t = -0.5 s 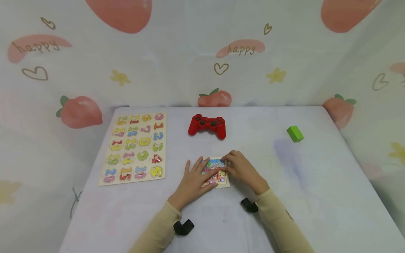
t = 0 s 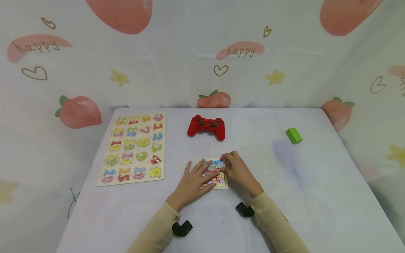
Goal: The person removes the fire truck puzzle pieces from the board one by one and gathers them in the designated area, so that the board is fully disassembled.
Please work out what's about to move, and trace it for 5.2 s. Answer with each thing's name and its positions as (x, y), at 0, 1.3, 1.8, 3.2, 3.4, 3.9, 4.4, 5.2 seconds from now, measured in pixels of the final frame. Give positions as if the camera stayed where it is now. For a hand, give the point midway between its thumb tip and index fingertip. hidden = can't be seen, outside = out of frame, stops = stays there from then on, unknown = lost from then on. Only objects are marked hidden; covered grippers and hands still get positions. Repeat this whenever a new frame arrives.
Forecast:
blue sky corner puzzle piece with ladder: (220, 164) (256, 163) (265, 162) stops
right hand: (219, 166) (257, 159) (266, 159) (221, 174) (220, 174) (221, 172) (221, 169) (228, 165)

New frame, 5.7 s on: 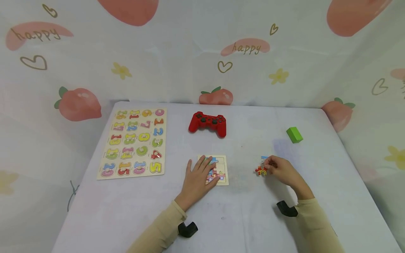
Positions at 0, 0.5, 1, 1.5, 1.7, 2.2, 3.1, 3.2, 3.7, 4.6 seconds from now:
red and yellow corner puzzle piece with front wheel: (221, 179) (221, 179) (221, 179) (221, 179) (221, 179) (221, 177) (224, 178) (229, 178) (259, 183) (269, 187)
right hand: (264, 167) (270, 170) (269, 170) (240, 173) (226, 177) (221, 180) (226, 175) (231, 175) (262, 181) (272, 185)

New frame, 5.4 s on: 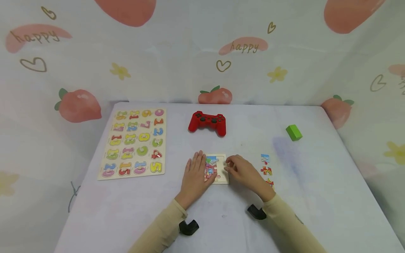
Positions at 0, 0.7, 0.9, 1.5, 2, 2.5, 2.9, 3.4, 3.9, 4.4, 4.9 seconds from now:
blue and green sky edge puzzle piece: (213, 160) (212, 160) (212, 160) (212, 159) (212, 158) (244, 152) (254, 156) stops
right hand: (225, 168) (214, 163) (214, 163) (214, 159) (216, 158) (248, 150) (257, 155) (256, 155) (253, 146) (219, 163) (213, 169)

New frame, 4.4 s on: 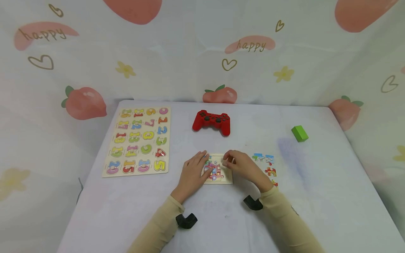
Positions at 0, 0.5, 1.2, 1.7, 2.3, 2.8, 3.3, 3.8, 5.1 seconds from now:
red and blue truck body puzzle piece: (216, 169) (215, 168) (215, 168) (215, 169) (215, 169) (217, 167) (256, 167) (262, 170) (261, 170)
right hand: (223, 163) (216, 169) (216, 168) (216, 166) (217, 166) (220, 164) (258, 164) (264, 168) (221, 176)

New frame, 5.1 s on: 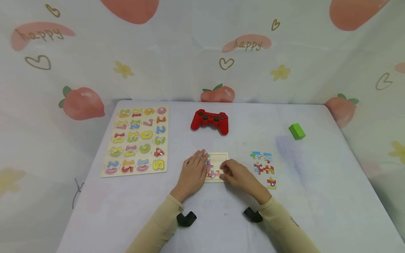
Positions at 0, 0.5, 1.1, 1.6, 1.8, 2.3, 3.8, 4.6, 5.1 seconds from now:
red and yellow edge puzzle piece with rear wheel: (213, 175) (213, 176) (214, 176) (227, 174) (240, 173) (258, 178) (261, 182) stops
right hand: (220, 174) (216, 175) (216, 175) (230, 172) (242, 172) (262, 177) (264, 182) (266, 162) (219, 163)

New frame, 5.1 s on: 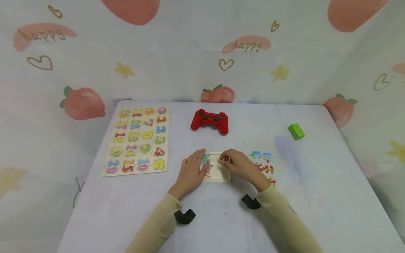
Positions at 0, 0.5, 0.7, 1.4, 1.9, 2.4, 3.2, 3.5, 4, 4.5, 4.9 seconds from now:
green and blue tree corner puzzle piece: (206, 158) (206, 159) (206, 159) (207, 158) (228, 154) (241, 153) stops
right hand: (219, 163) (207, 162) (207, 162) (210, 161) (231, 157) (245, 157) (244, 157) (244, 157) (224, 161) (208, 168) (208, 167)

